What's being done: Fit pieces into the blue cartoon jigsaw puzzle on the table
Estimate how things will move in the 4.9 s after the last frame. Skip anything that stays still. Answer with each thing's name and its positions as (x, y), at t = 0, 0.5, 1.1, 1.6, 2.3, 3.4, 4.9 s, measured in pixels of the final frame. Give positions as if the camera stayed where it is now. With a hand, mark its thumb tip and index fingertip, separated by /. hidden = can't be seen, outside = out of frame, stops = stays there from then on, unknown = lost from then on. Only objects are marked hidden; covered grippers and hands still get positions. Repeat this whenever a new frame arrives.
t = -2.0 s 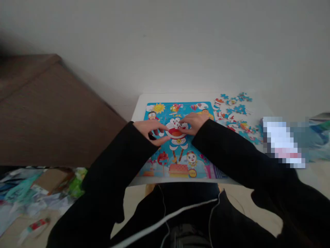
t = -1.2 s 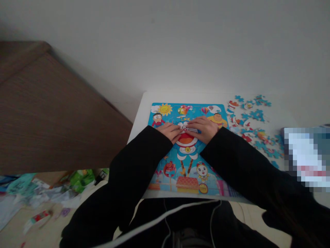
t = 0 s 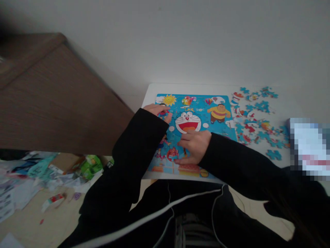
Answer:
red, white and blue puzzle piece: (237, 97) (237, 97) (237, 97) (236, 96) (248, 87) (192, 128) (187, 127)
left hand: (170, 113)/(170, 109) (169, 116)/(170, 111) (171, 115)/(171, 110) (171, 117)/(172, 112) (171, 117)/(172, 110) (190, 143)/(189, 127) (178, 135)/(180, 136)
right hand: (174, 160)/(181, 147) (177, 157)/(175, 151) (256, 104)/(245, 101) (231, 106)/(231, 84) (246, 92)/(256, 77) (192, 118)/(188, 118) (186, 127)/(179, 121)

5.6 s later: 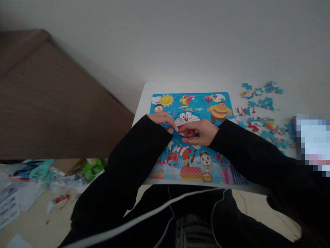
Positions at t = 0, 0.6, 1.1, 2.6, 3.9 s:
red, white and blue puzzle piece: (180, 131) (186, 138) (185, 136) (189, 136) (189, 136)
left hand: (172, 126)/(175, 129) (171, 122)/(175, 123) (179, 131)/(181, 129) (187, 153)/(184, 143) (186, 152)/(181, 141)
right hand: (183, 142)/(178, 135) (187, 141)/(185, 136) (194, 150)/(189, 138) (263, 112)/(255, 105) (268, 131)/(260, 114)

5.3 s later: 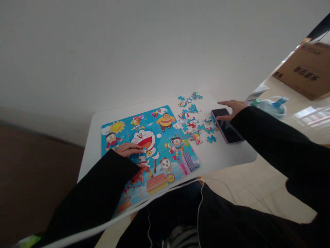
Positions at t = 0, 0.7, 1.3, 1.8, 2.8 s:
right hand: (216, 118)/(216, 105) (217, 126)/(222, 107) (219, 126)/(224, 112) (214, 128)/(218, 109) (212, 115)/(215, 96)

